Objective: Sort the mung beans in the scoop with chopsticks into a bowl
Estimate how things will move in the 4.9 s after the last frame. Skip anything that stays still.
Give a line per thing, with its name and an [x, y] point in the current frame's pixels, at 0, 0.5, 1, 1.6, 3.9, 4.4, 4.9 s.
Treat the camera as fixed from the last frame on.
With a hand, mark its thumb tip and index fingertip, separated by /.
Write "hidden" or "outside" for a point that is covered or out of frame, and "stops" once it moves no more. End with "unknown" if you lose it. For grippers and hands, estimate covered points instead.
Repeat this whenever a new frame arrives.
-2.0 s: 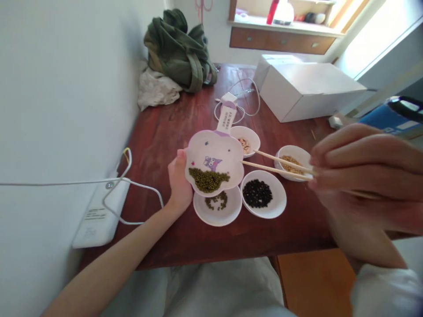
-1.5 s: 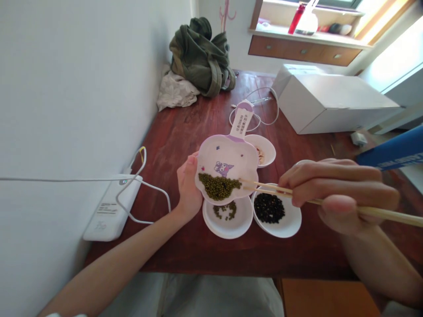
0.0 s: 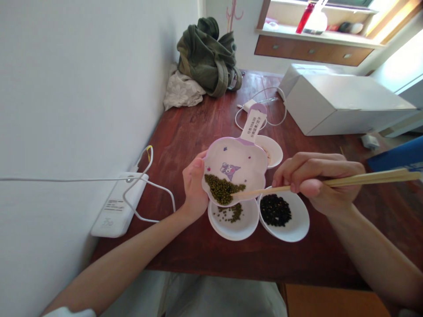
purple and white cartoon scoop: [235, 166] [235, 167] [236, 167] [236, 166] hidden [229, 159] [231, 159]
pair of wooden chopsticks: [324, 183] [338, 189] [318, 195] [315, 193] [323, 204] [313, 200] [314, 195]
right hand: [296, 194]/[293, 197] [295, 186]/[301, 194] [281, 205]/[279, 205] [282, 201]/[281, 203] [285, 213]/[278, 202] [281, 218]/[270, 201] [284, 214]/[270, 199]

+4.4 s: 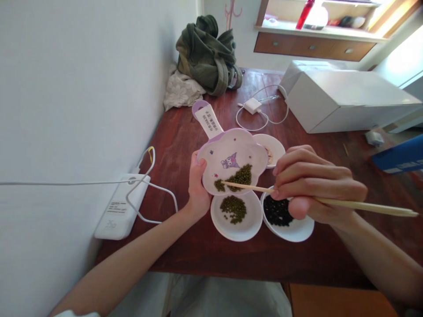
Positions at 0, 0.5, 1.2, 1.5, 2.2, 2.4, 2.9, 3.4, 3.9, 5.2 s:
pair of wooden chopsticks: [319, 200] [320, 194] [332, 194] [321, 200] [324, 195] [329, 199] [335, 198] [339, 189] [336, 201] [339, 200]
left hand: [202, 157]/[210, 154] [201, 156]/[214, 146] [196, 159]/[214, 147] [197, 158]/[214, 147] [195, 158]/[214, 145] [193, 159]/[213, 146] [192, 159]/[212, 146] [194, 157]/[214, 147] [194, 157]/[214, 147] [197, 158]/[214, 146]
right hand: [285, 218]/[274, 200] [289, 214]/[274, 199] [291, 200]/[285, 194] [286, 213]/[276, 202] [316, 207]/[296, 204] [289, 211]/[284, 204] [297, 211]/[291, 203] [295, 198]/[292, 189] [290, 213]/[286, 200] [297, 205]/[297, 206]

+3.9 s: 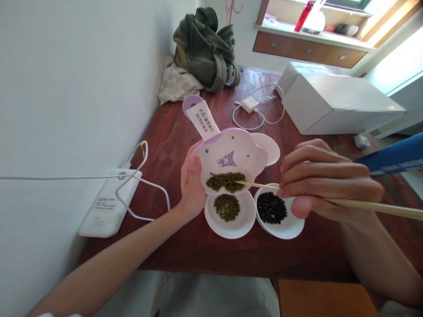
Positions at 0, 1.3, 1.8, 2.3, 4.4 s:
pair of wooden chopsticks: [328, 200] [331, 199] [326, 209] [320, 217] [330, 224]
right hand: [284, 212]/[280, 199] [292, 204]/[290, 205] unknown

